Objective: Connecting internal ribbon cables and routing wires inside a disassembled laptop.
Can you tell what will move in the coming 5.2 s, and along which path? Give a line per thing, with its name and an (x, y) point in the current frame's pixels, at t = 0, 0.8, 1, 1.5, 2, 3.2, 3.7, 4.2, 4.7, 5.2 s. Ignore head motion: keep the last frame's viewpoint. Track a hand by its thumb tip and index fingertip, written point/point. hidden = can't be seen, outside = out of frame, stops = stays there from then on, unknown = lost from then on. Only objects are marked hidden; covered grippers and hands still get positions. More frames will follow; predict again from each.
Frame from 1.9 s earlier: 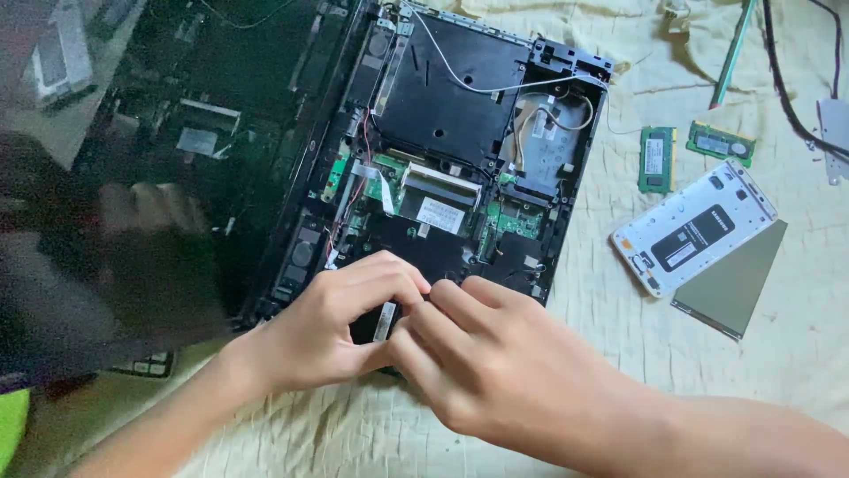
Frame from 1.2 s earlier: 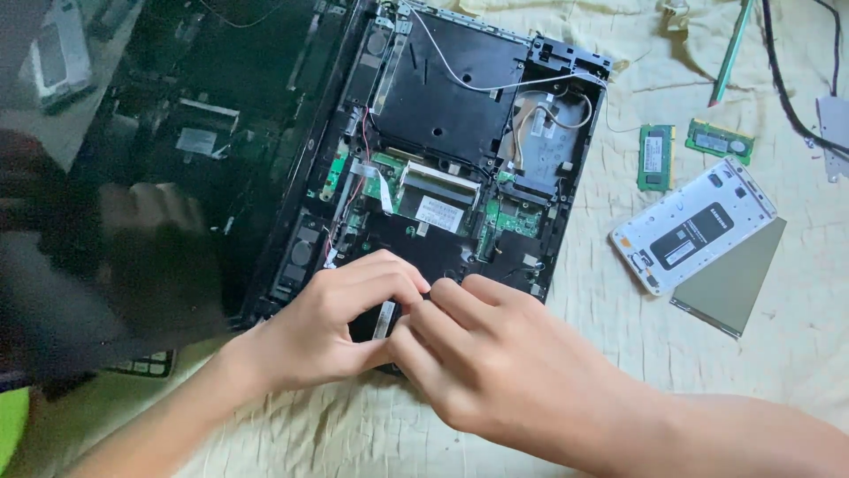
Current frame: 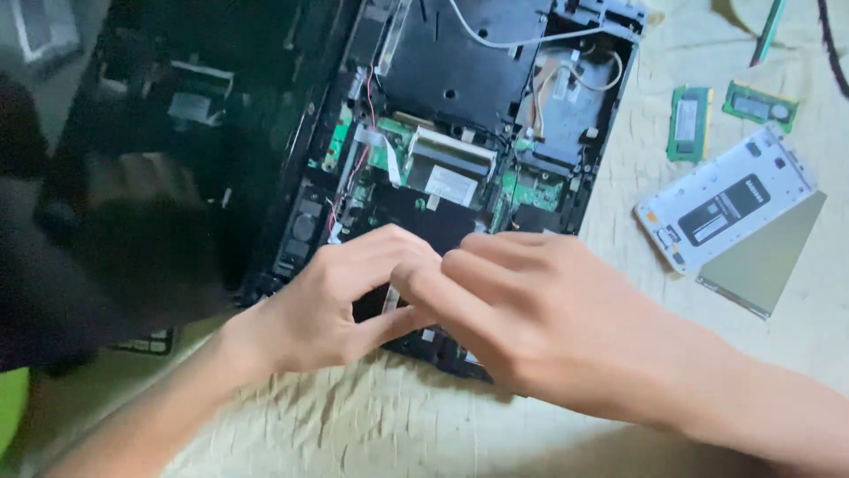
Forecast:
thin black wire: (488, 212) (473, 243) (478, 242) (483, 231) (489, 240) (489, 220) (488, 215) (489, 218) stops
left hand: (435, 316)/(446, 291) (424, 299)/(445, 290) (426, 301)/(441, 293) (434, 325)/(427, 316) (454, 336)/(458, 333) (445, 309)/(447, 328) (444, 312)/(454, 333) (460, 352)/(454, 321) (447, 319)/(462, 341) (462, 350)/(468, 309)
right hand: (438, 295)/(433, 301) (444, 331)/(440, 330) (442, 348)/(491, 374) (423, 355)/(471, 383) (434, 345)/(459, 343) (427, 358)/(433, 313) (442, 363)/(496, 371) (403, 343)/(472, 336) (451, 396)/(486, 382) (443, 339)/(465, 344)

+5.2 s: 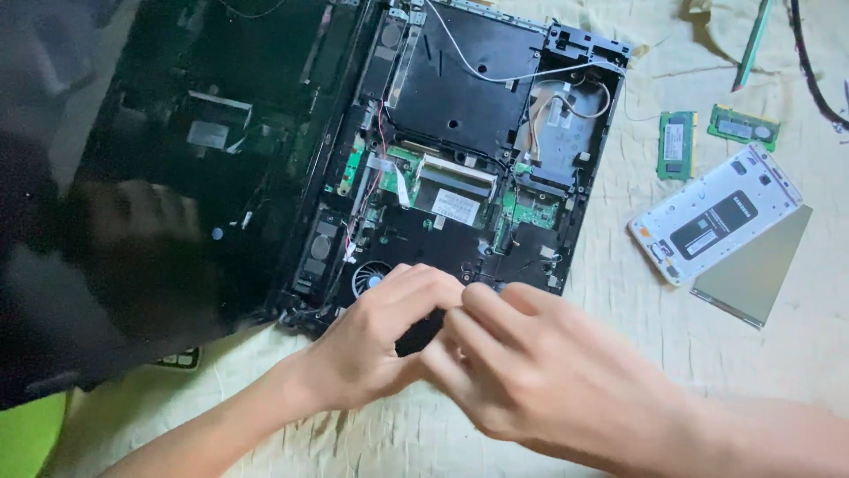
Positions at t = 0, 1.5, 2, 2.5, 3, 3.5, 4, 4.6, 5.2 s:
thin black wire: (486, 244) (490, 245) (490, 242) (492, 244) (490, 241) (489, 245) (487, 247) (493, 240) (526, 190)
left hand: (463, 360)/(468, 323) (450, 324)/(458, 343) (459, 337)/(474, 335) (434, 318)/(459, 335) (453, 335)/(464, 330) (463, 355)/(468, 324) (453, 344)/(459, 328) (470, 356)/(467, 320) (517, 195)/(516, 174)
right hand: (446, 350)/(466, 355) (451, 352)/(467, 317) (458, 371)/(498, 366) (457, 349)/(489, 382) (460, 349)/(483, 360) (451, 351)/(479, 371) (433, 334)/(496, 352) (503, 332)/(504, 344) (584, 149)/(616, 128)

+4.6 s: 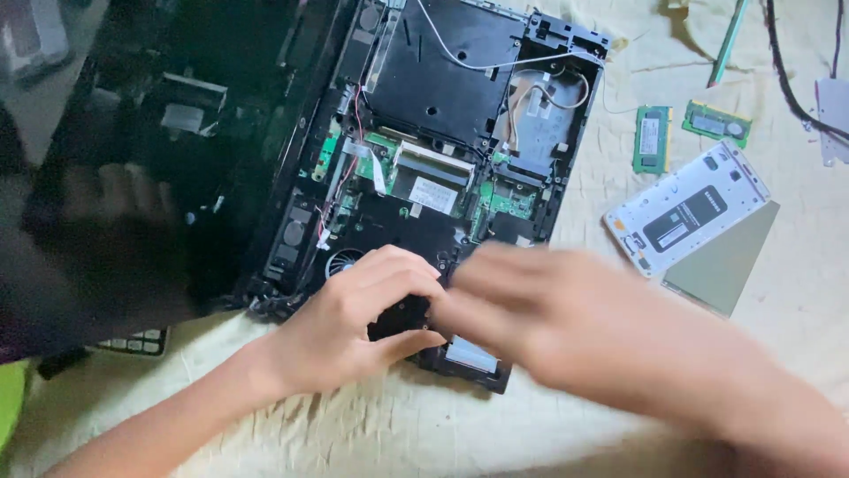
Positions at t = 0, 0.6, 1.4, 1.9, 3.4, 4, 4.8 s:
thin black wire: (464, 226) (500, 178) (508, 170) (505, 173) (508, 166) stops
left hand: (439, 342)/(438, 307) (491, 183)/(491, 162) (489, 274)/(501, 206) (488, 276)/(505, 216) (484, 277)/(509, 221) stops
right hand: (471, 318)/(472, 329) (558, 138)/(589, 117) (534, 170)/(578, 167) (546, 172)/(541, 155) (552, 177)/(515, 136) (545, 165)/(524, 143) (516, 170)/(509, 144)

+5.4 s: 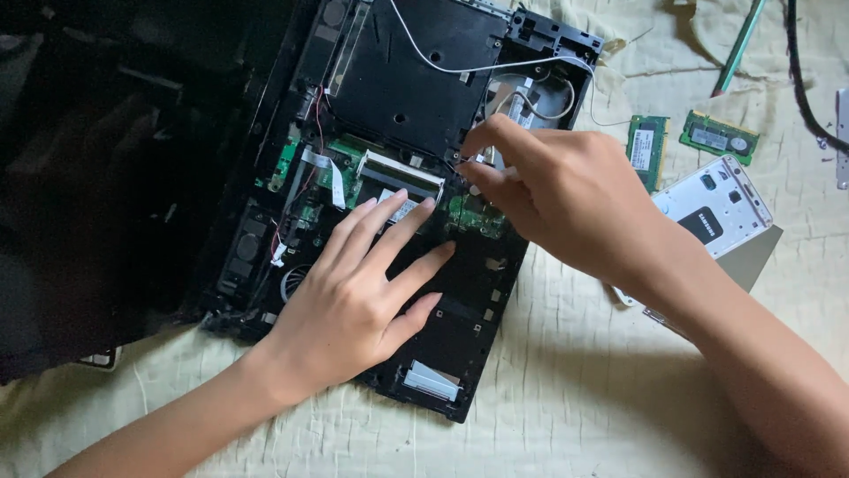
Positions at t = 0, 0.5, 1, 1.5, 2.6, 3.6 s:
thin black wire: (459, 179) (455, 180) (455, 180) (457, 180) (453, 180) (445, 191)
right hand: (468, 171)/(474, 152) (469, 186)/(463, 158) (463, 187)/(481, 180) (466, 188)/(463, 168) (464, 193)/(463, 183) (452, 203)/(456, 199)

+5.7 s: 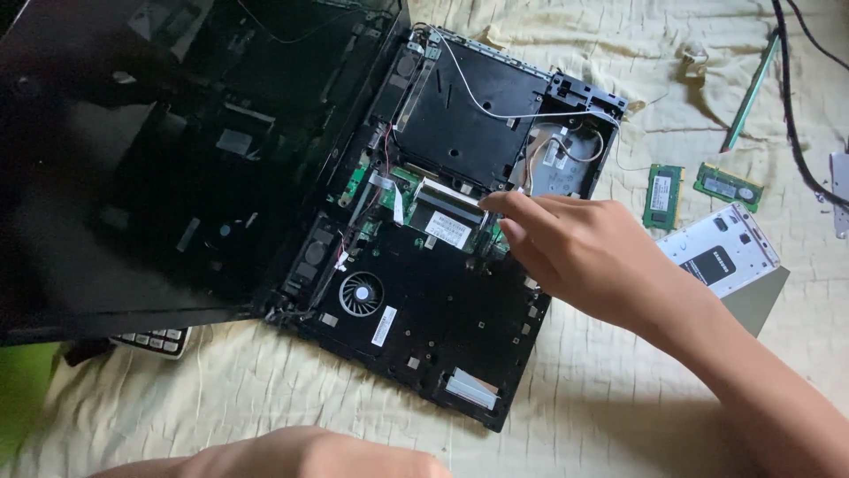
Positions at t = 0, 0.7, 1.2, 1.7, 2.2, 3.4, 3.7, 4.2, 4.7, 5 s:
thin black wire: (488, 202) (486, 196) (492, 206) (496, 204) (505, 210) (509, 206) (500, 213) (504, 211) (509, 208) (510, 208)
right hand: (508, 231)/(489, 209) (508, 229)/(483, 200) (500, 239)/(491, 221) (506, 245)/(496, 220) (531, 242)/(505, 225) (521, 245)/(518, 231) (529, 250)/(506, 223) (518, 250)/(510, 230) (525, 240)/(518, 225) (528, 241)/(519, 222)

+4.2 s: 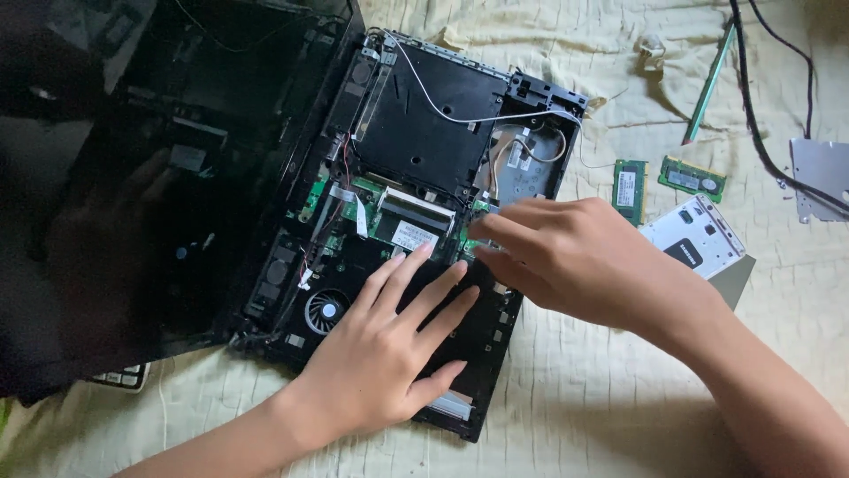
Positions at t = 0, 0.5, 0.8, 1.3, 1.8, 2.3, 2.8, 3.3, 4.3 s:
right hand: (482, 262)/(473, 242) (489, 251)/(482, 235) (492, 252)/(483, 233) (495, 255)/(479, 238) (497, 256)/(477, 235) (492, 253)/(475, 234) (490, 253)/(475, 236) (488, 257)/(490, 244) (500, 259)/(459, 231)

